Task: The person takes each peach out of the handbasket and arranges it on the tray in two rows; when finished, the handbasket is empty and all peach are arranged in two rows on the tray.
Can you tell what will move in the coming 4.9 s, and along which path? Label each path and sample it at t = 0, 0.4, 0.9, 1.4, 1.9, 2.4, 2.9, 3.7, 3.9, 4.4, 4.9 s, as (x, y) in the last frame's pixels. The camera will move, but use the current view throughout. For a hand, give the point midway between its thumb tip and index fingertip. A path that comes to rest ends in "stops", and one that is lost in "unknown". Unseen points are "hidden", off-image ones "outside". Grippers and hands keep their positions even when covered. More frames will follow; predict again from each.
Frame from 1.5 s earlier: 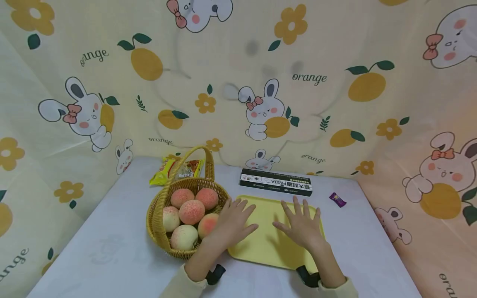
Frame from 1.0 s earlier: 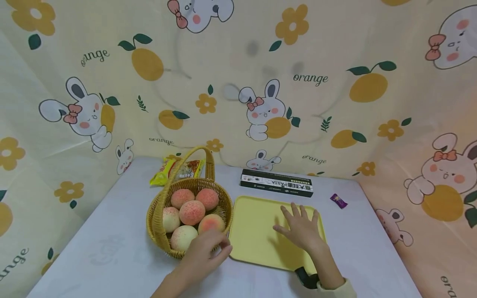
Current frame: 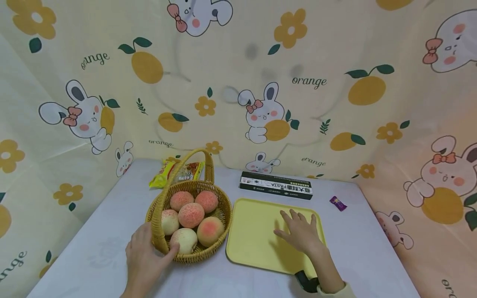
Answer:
right hand: (282, 222) (279, 221) (274, 213) (265, 208) (246, 197) (226, 194) (204, 203) (191, 210) (190, 213) stops

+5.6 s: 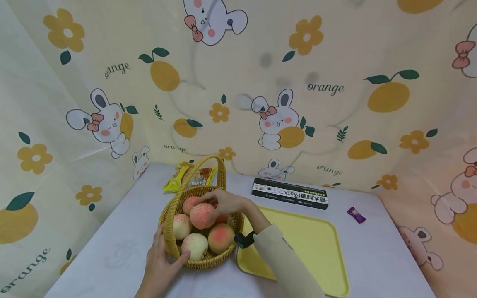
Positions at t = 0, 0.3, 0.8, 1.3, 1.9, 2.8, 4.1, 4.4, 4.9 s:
pink peach: (203, 216) (212, 209) (239, 203) (261, 211) (262, 216) (260, 217) stops
right hand: (204, 212) (214, 205) (242, 198) (264, 205) (264, 210) (262, 210) (238, 198) (222, 204) (209, 217)

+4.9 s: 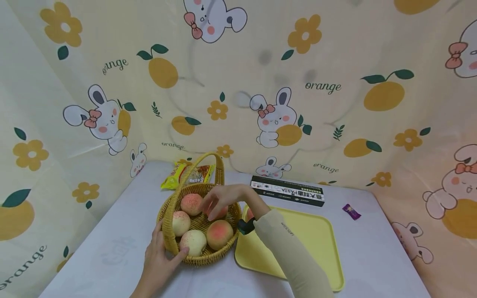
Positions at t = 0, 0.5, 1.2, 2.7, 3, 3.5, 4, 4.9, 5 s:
pale peach with pink blush: (193, 243) (193, 243) (193, 243) (192, 240) (192, 233) (197, 218) (211, 209) (259, 204) (266, 205)
right hand: (208, 214) (197, 224) (193, 237) (192, 237) (193, 228) (200, 213) (214, 205) (264, 200) (272, 202)

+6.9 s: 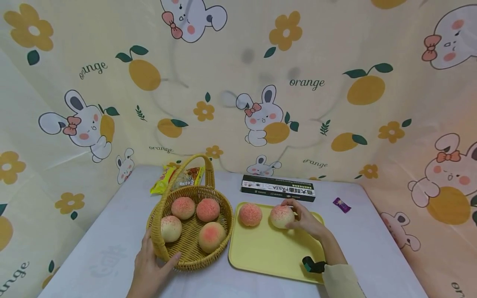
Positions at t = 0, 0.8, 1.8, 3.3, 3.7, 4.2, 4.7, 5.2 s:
right hand: (287, 215) (288, 215) (286, 205) (180, 201) (169, 214) (168, 224) (169, 225) (170, 229)

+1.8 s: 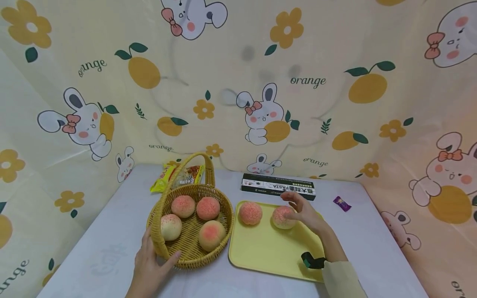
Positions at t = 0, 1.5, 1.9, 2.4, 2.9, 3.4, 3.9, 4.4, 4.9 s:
right hand: (286, 204) (180, 200) (169, 212) (168, 222) (169, 224) (170, 228) (171, 233) (170, 231) (174, 219)

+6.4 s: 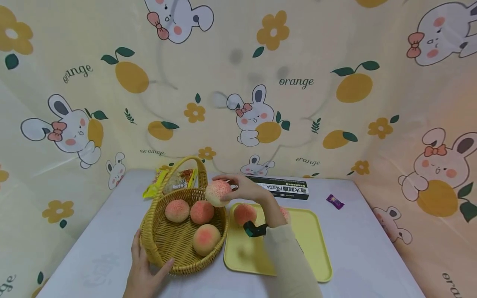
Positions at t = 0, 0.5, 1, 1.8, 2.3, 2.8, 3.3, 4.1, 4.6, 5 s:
pale peach with pink blush: (218, 193) (257, 190) (293, 197) (308, 214) (308, 221) stops
right hand: (221, 189) (261, 186) (296, 193) (310, 210) (309, 217) (308, 219) (308, 218) (310, 210) (299, 201) (273, 194)

